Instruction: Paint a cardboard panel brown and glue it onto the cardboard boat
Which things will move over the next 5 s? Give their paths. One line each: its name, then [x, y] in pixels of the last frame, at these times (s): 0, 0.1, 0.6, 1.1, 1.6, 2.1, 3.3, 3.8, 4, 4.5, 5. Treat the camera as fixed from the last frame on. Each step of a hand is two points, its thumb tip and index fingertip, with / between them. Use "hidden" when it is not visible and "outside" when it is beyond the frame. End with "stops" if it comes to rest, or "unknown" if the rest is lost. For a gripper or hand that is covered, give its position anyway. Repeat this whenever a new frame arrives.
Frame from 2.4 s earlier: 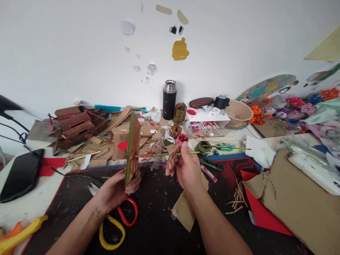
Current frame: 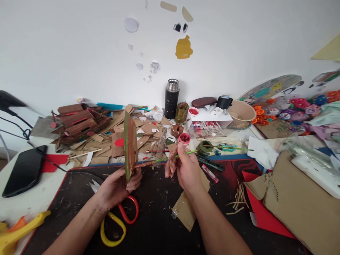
green-handled paintbrush: [163, 160] [162, 162] [161, 162] [160, 165] [161, 163] [164, 160] [162, 162] [166, 156] [168, 154] [165, 159] [165, 159]
right hand: [179, 142]/[170, 158] [176, 143]/[168, 160] [176, 143]/[167, 161] [173, 145]/[166, 163] [175, 144]/[167, 161] [180, 143]/[169, 159] [177, 144]/[167, 161] [185, 141]/[174, 156] [185, 141]/[174, 156] [183, 142]/[173, 157] [182, 143]/[171, 158]

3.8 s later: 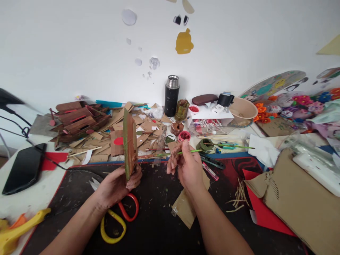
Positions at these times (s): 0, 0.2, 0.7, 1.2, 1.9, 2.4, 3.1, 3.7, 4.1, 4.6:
right hand: [185, 139]/[174, 154] [185, 139]/[173, 154] [183, 140]/[173, 156] [182, 141]/[171, 156] [182, 142]/[170, 157] [183, 142]/[170, 154] [181, 142]/[169, 156] [179, 142]/[169, 160] [183, 141]/[170, 154] [180, 142]/[169, 157]

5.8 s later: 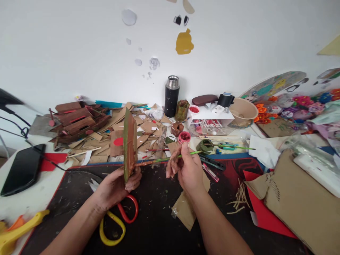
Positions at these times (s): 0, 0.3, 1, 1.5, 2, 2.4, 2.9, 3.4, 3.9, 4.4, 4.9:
cardboard boat with green trim and red dot: [126, 145] [127, 145] [128, 147] [130, 148] [129, 148] [129, 148] [129, 148] [130, 149] [131, 150] [129, 149] [128, 147]
green-handled paintbrush: [166, 159] [168, 153] [169, 155] [171, 150] [170, 154] [171, 152] [169, 157] [171, 150] [174, 148] [170, 154] [169, 156]
right hand: [184, 142]/[172, 158] [188, 141]/[175, 154] [189, 141]/[175, 154] [191, 141]/[177, 152] [189, 140]/[176, 154] [190, 140]/[177, 152] [187, 141]/[176, 157] [193, 140]/[179, 151] [198, 139]/[181, 148] [189, 140]/[178, 154] [187, 141]/[176, 156]

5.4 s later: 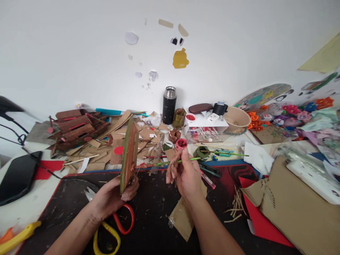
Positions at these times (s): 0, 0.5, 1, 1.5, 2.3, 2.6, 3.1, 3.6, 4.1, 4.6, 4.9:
cardboard boat with green trim and red dot: [126, 154] [128, 157] [130, 158] [131, 159] [133, 160] [131, 158] [130, 157] [130, 157] [126, 154] [105, 159] [96, 168]
green-handled paintbrush: [166, 163] [168, 160] [171, 156] [173, 154] [178, 149] [175, 152] [168, 162] [167, 164] [172, 164] [169, 165] [167, 165]
left hand: [127, 177]/[130, 185] [127, 179]/[132, 188] [129, 180]/[133, 189] [131, 182]/[133, 190] [131, 183]/[137, 188] [130, 182]/[134, 188] [130, 179]/[134, 186] [129, 179]/[133, 186] [128, 176]/[133, 181] [117, 176]/[114, 183] [107, 186]/[106, 194]
right hand: [184, 148]/[172, 162] [189, 146]/[176, 159] [193, 145]/[178, 156] [196, 146]/[181, 155] [202, 145]/[183, 151] [200, 145]/[181, 153] [189, 148]/[175, 160] [188, 148]/[173, 162] [197, 146]/[182, 159] [194, 145]/[179, 159] [191, 146]/[179, 160]

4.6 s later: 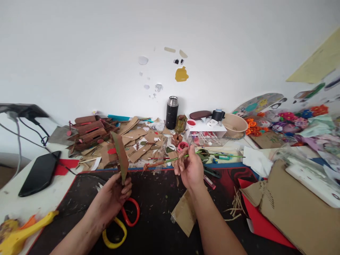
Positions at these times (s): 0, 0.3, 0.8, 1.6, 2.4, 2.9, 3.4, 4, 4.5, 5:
cardboard boat with green trim and red dot: [117, 156] [108, 164] [112, 172] [119, 169] [126, 166] [128, 164] [130, 148] [133, 126] [140, 131] [141, 132]
green-handled paintbrush: [172, 160] [170, 161] [170, 160] [170, 159] [167, 160] [166, 160] [169, 154] [165, 146] [169, 141] [167, 142]
left hand: [126, 172]/[123, 178] [117, 181]/[116, 187] [121, 183]/[123, 186] [132, 178]/[131, 181] [112, 164]/[111, 159] [116, 163]/[115, 161] unknown
right hand: [192, 143]/[180, 156] [190, 144]/[180, 156] [186, 145]/[176, 156] [185, 144]/[175, 158] [180, 146]/[173, 161] [179, 146]/[172, 160] [183, 142]/[175, 153] [178, 133]/[170, 147] [184, 133]/[173, 142] [182, 133]/[172, 143]

